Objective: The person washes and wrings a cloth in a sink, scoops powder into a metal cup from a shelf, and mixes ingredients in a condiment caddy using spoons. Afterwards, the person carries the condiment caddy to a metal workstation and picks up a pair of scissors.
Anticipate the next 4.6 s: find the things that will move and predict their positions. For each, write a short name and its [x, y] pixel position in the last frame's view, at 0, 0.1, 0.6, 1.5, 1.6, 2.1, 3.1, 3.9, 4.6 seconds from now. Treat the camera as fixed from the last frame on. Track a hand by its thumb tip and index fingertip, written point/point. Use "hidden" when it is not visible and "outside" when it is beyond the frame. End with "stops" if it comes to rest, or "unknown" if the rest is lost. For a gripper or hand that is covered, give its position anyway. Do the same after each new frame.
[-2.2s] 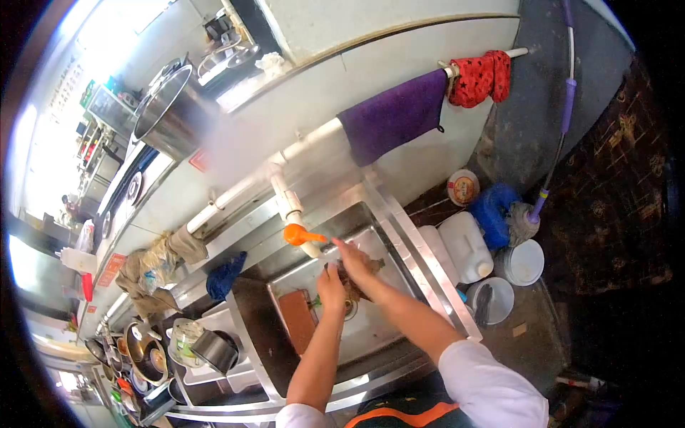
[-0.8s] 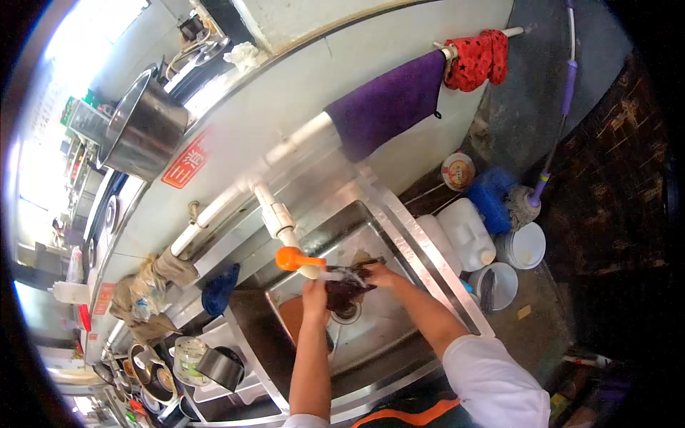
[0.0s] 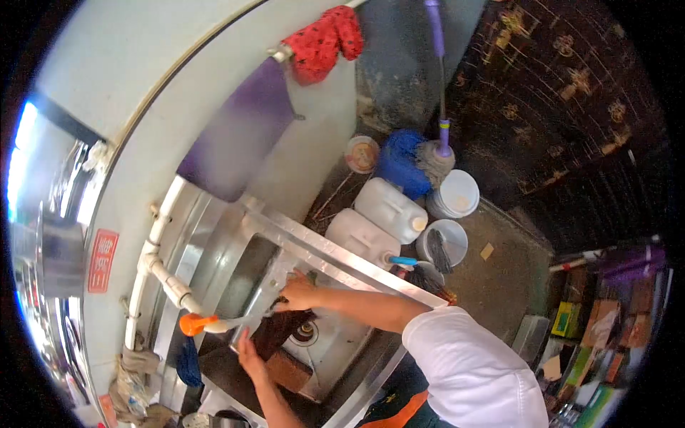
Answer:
dark brown cloth: [277, 327] [275, 335] [273, 321] [291, 312] [278, 322] [285, 317] [289, 320] [278, 304] [289, 309]
left hand: [247, 339]/[247, 331] [232, 345]/[235, 337] [259, 342]/[253, 328] [277, 304]/[286, 298] [272, 305]/[277, 301] [266, 314]/[285, 299] [284, 315]/[290, 309] [264, 313]/[268, 297] [279, 301]/[287, 303]
right hand: [278, 307]/[284, 292] [286, 317]/[285, 298] [269, 292]/[267, 282] [275, 302]/[281, 295] [267, 325]/[272, 315] [285, 330]/[272, 310] [262, 303]/[259, 298] [277, 283]/[271, 278] [261, 286]/[260, 279]

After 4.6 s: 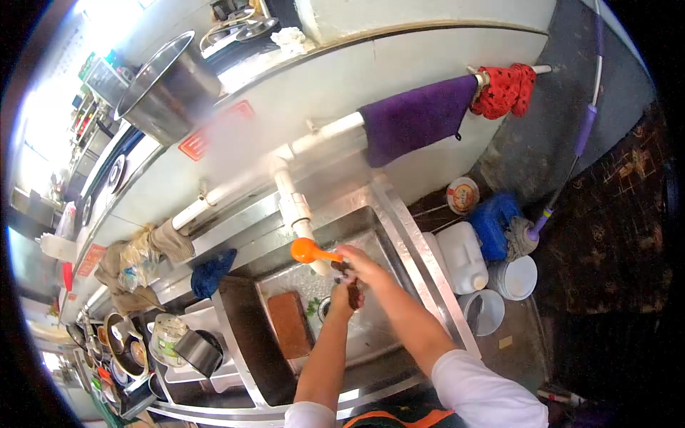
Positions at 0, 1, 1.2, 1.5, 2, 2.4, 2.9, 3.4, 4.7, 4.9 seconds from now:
dark brown cloth: [351, 287] [370, 291] [360, 297] [345, 303] [352, 275] [345, 290] [339, 307] [326, 317] outside outside
left hand: [351, 275]/[356, 281] [382, 293]/[373, 292] [370, 305]/[367, 304] [345, 294]/[347, 293] [341, 262]/[347, 263] [336, 281]/[349, 276] [321, 313]/[331, 302] [348, 330]/[342, 328] outside outside
right hand: [338, 253]/[338, 246] [343, 273]/[349, 271] [353, 263]/[349, 273] [353, 256]/[332, 266] [326, 269]/[329, 254] [363, 250]/[356, 246] [339, 296]/[326, 287] [308, 304]/[305, 301] outside outside

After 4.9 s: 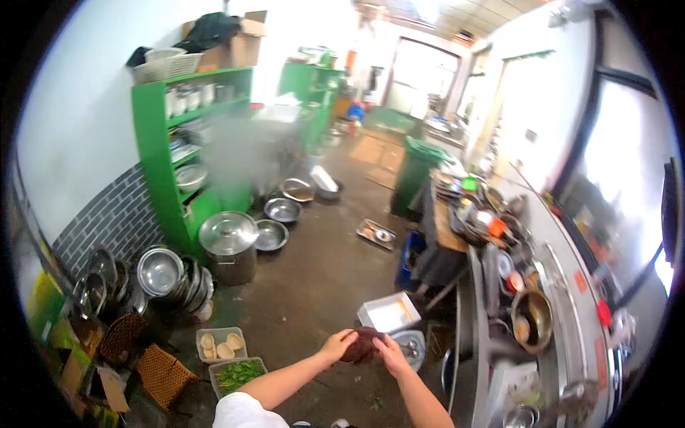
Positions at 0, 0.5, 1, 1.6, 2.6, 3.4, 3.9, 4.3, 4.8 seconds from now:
dark brown cloth: [363, 346] [327, 252] [329, 184] [394, 149] [388, 122] [406, 115] [415, 115] [422, 118] [428, 122]
left hand: [357, 336]/[358, 334] [322, 224]/[328, 232] [318, 166]/[317, 176] [369, 145]/[367, 147] [387, 116]/[386, 117] [409, 109]/[410, 109] [418, 112]/[418, 112] [426, 114]/[426, 115] [430, 123]/[429, 124]
right hand: [376, 342]/[373, 337] [331, 220]/[322, 229] [347, 171]/[349, 175] [384, 132]/[387, 136] [398, 113]/[398, 116] [412, 112]/[414, 113] [418, 111]/[418, 112] [429, 124]/[430, 125] [434, 128]/[434, 129]

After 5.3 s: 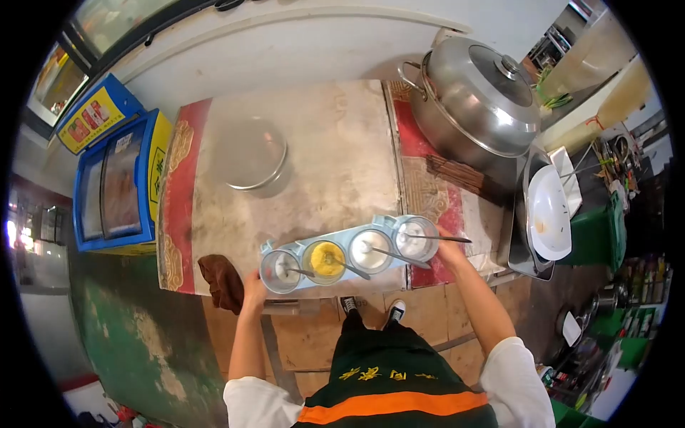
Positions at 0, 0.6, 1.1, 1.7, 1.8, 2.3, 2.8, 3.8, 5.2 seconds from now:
light blue condiment caddy: [348, 253] [408, 259] stops
blue-rimmed condiment cup: [281, 271] [351, 281] stops
small metal spoon: [298, 271] [369, 279] [364, 278] [369, 283] [368, 283] [375, 286] [378, 285] [375, 281] [360, 278]
left hand: [269, 270]/[272, 274] [318, 286]/[316, 272] [324, 282]/[330, 258] [316, 294]/[318, 273] [315, 295]/[317, 274] [323, 298]/[323, 284] [335, 303]/[337, 296] [332, 300]/[333, 294] [321, 276]/[324, 261]
right hand: [426, 234]/[422, 230] [475, 271]/[473, 270] [385, 289]/[383, 277] [396, 287]/[394, 281] [398, 284]/[396, 279] [411, 284]/[407, 281] [420, 278]/[414, 277] [411, 276]/[406, 273] [376, 286]/[376, 279]

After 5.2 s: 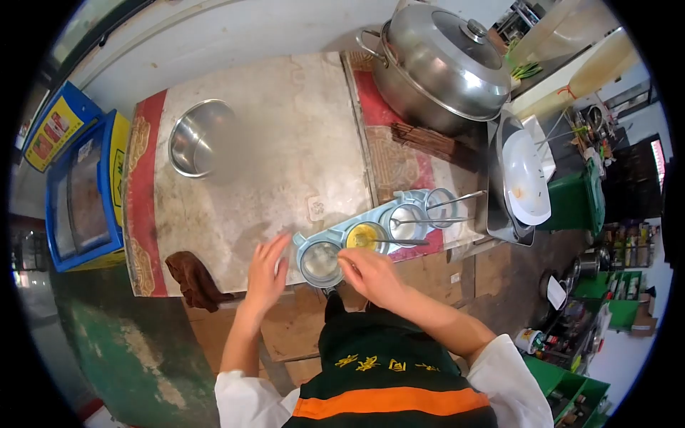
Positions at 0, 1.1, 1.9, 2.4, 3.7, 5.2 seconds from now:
blue-rimmed condiment cup: [322, 263] [320, 263] [482, 369] [519, 387] outside outside
small metal spoon: [330, 258] [319, 266] hidden hidden outside outside
left hand: [289, 261]/[290, 244] [295, 221]/[301, 239] unknown
right hand: [348, 265]/[347, 257] [346, 292]/[334, 281] unknown

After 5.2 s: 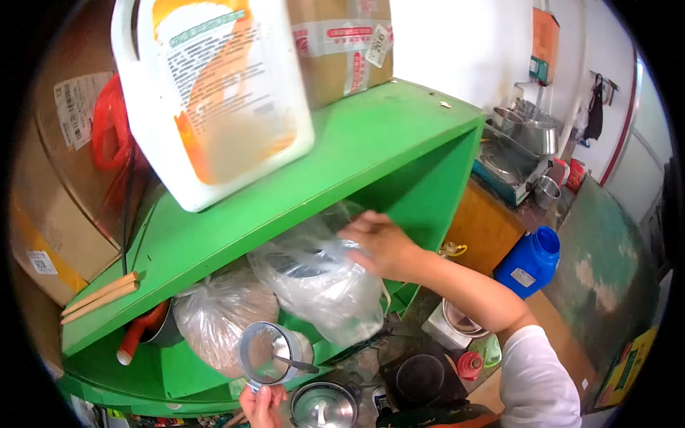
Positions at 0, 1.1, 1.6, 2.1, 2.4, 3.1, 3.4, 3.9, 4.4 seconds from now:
blue-rimmed condiment cup: [272, 353] [245, 350] [231, 324] [294, 260] [299, 274] [289, 292] [290, 280] [299, 269] [297, 270]
small metal spoon: [294, 363] [265, 363] [252, 341] [329, 275] [330, 285] [317, 270] [321, 275] [342, 261] [360, 294]
clear plastic bag of white powder: [323, 278] [322, 279] [318, 269] [339, 287] [332, 279] [319, 266] [321, 267] [331, 275] [331, 275]
left hand: [267, 387]/[270, 397] [235, 382]/[243, 393] [220, 366]/[233, 370] [286, 302]/[291, 311] [292, 304]/[291, 319] [288, 313]/[273, 323] [292, 300]/[273, 307] [295, 281]/[272, 285] [291, 281]/[270, 283]
right hand: [358, 250]/[352, 244] [327, 204]/[331, 199] [277, 334]/[256, 322] [336, 230]/[325, 224] [362, 277]/[344, 267] [342, 247]/[335, 241] [334, 275]/[330, 257] [343, 267]/[341, 266] [357, 298]/[356, 298]

